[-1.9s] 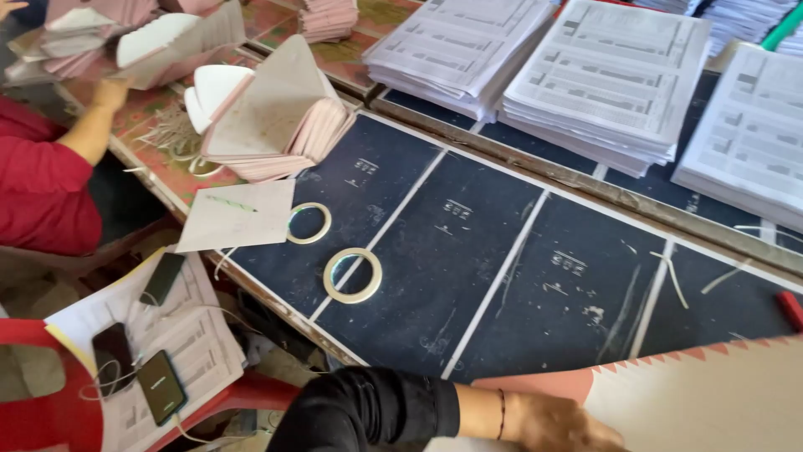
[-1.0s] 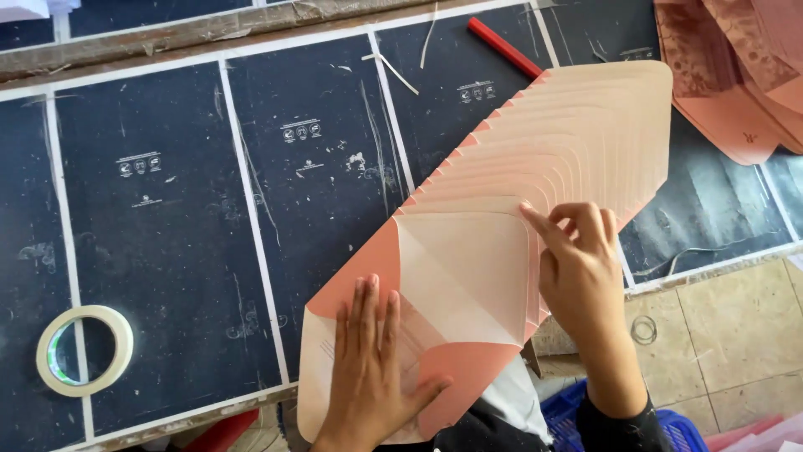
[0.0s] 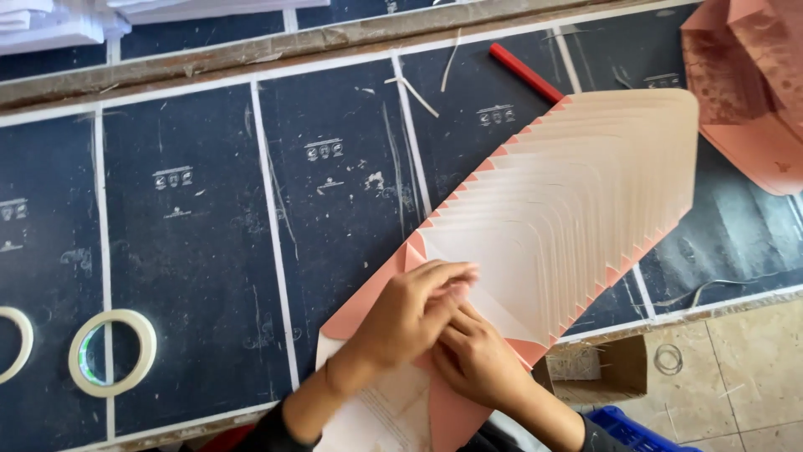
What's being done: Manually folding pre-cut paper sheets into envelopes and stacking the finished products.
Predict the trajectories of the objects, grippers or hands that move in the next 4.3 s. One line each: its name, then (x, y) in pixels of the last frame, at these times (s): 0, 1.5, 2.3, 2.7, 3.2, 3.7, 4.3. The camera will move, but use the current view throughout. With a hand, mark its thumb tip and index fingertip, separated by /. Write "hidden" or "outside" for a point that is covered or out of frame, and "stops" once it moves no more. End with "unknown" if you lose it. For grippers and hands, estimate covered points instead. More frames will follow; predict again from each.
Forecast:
stack of pink envelopes with cream lining: (496, 270) (506, 261) (509, 258) (511, 257) (513, 258) stops
left hand: (461, 285)/(469, 267) (511, 361)/(485, 315) (512, 359)/(495, 309) (506, 370)/(491, 315) (529, 347)/(502, 297) (500, 389)/(485, 331) (536, 341)/(519, 291)
right hand: (434, 336)/(420, 328) (552, 265)/(531, 231) (525, 263)/(509, 231) (511, 277)/(485, 248) (569, 237)/(546, 213) (479, 303)/(445, 269) (578, 221)/(555, 219)

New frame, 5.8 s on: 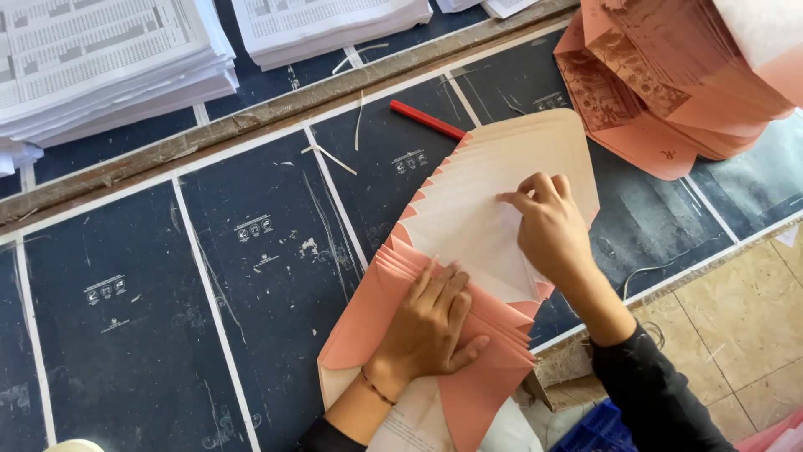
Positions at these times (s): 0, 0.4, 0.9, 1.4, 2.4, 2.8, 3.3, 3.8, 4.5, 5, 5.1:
stack of pink envelopes with cream lining: (454, 282) (453, 286) (457, 282) (456, 282) (460, 276) (464, 280) (466, 271) (468, 273) (470, 275) (463, 279) (452, 292)
left hand: (490, 339)/(466, 298) (481, 380)/(457, 329) (502, 327)/(476, 284) (505, 320)/(474, 289) (509, 303)/(494, 258) (504, 343)/(477, 289) (525, 295)/(500, 257) (520, 295)/(499, 247) (519, 318)/(502, 273) (515, 286)/(503, 256) (506, 303)/(497, 269)
right hand: (536, 209)/(504, 194) (449, 307)/(417, 275) (535, 197)/(509, 198) (493, 216)/(474, 218) (547, 173)/(523, 173) (475, 250)/(445, 237) (551, 177)/(531, 165) (506, 199)/(472, 185) (463, 247)/(435, 236) (582, 179)/(595, 157) (587, 193)/(593, 175)

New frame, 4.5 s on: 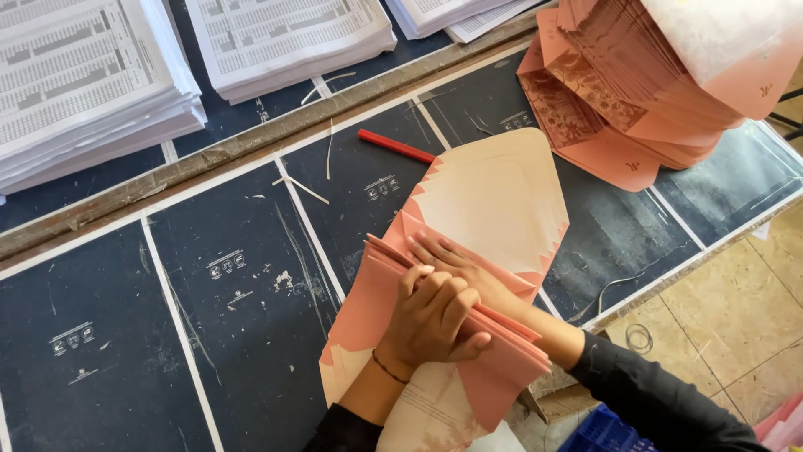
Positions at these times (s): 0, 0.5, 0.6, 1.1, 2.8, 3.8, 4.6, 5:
stack of pink envelopes with cream lining: (442, 301) (438, 302) (428, 317) (408, 356) (423, 315) (409, 348) (415, 345) (422, 344)
left hand: (489, 344)/(472, 298) (487, 309)/(474, 279) (479, 328)/(468, 293) (452, 388)/(440, 354) (460, 353)/(453, 330) (473, 352)/(457, 319) (493, 359)/(478, 305) (481, 354)/(461, 325)
right hand: (435, 271)/(407, 262) (550, 196)/(561, 174) (554, 210)/(560, 191) (540, 263)/(507, 242) (462, 307)/(455, 273) (492, 272)/(463, 257) (531, 246)/(504, 239) (454, 293)/(440, 265)

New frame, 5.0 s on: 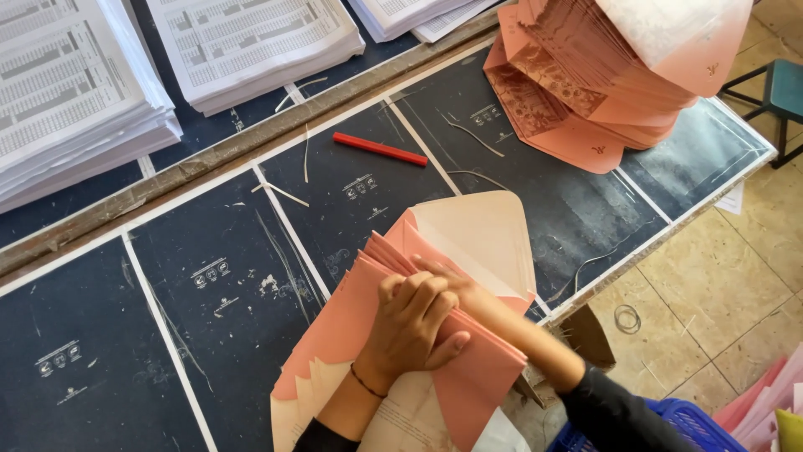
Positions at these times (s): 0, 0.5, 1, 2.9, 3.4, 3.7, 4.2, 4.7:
stack of pink envelopes with cream lining: (414, 333) (407, 333) (413, 336) hidden hidden (312, 266) (369, 356) (384, 333)
left hand: (468, 332)/(448, 308) (479, 318)/(465, 280) (470, 342)/(457, 306) unknown
right hand: (443, 283)/(427, 257) (500, 224)/(484, 223) (428, 285)/(401, 262) unknown

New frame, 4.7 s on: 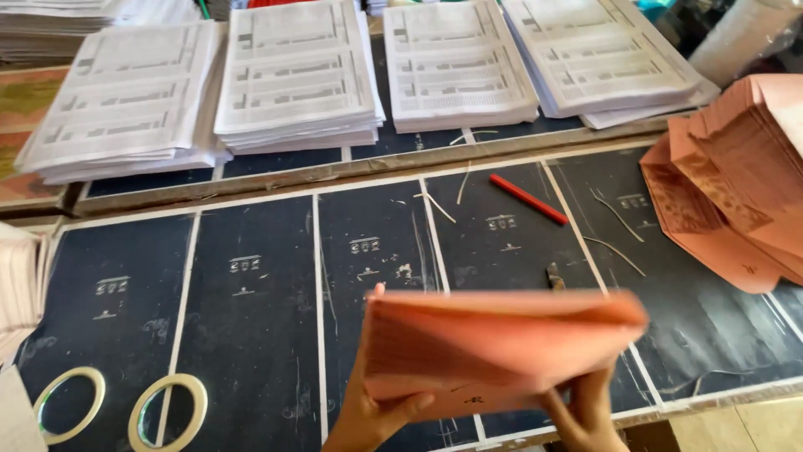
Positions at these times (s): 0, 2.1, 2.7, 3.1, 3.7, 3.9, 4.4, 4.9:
stack of pink envelopes with cream lining: (496, 352) (462, 327) (449, 319) (449, 323) (450, 343) (449, 332) (455, 409) (463, 330)
left hand: (432, 386)/(371, 295) (396, 373)/(375, 356) (414, 372)/(377, 347) (412, 378)/(375, 350) (409, 381)/(386, 343) (401, 362)/(373, 324) (398, 385)/(378, 386) (413, 382)/(370, 370)
right hand: (544, 387)/(581, 347) (509, 374)/(525, 333) (460, 345)/(483, 291) (494, 333)/(524, 290) (520, 358)/(519, 324) (513, 356)/(530, 319) (502, 444)/(514, 416) (510, 385)/(511, 373)

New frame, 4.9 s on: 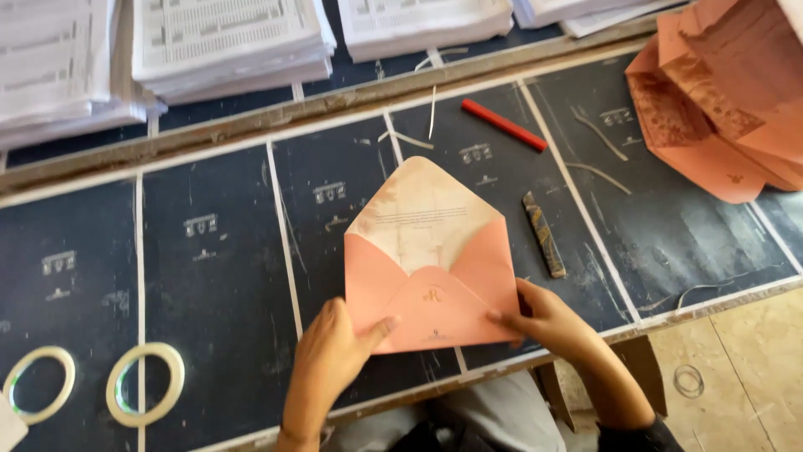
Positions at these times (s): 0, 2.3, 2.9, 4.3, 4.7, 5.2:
stack of pink envelopes with cream lining: (429, 270) outside outside hidden hidden hidden
stack of unfolded pink envelope sheets: (765, 63) (765, 63) (765, 63) outside (453, 106) (381, 214)
left hand: (391, 323)/(348, 316) (389, 272)/(388, 248) (393, 266)/(395, 250) (518, 189)/(506, 145) (421, 216)/(387, 186) (331, 308)/(289, 256)
right hand: (488, 315)/(490, 303) outside outside outside (747, 87)/(657, 20) (511, 291)/(517, 185)

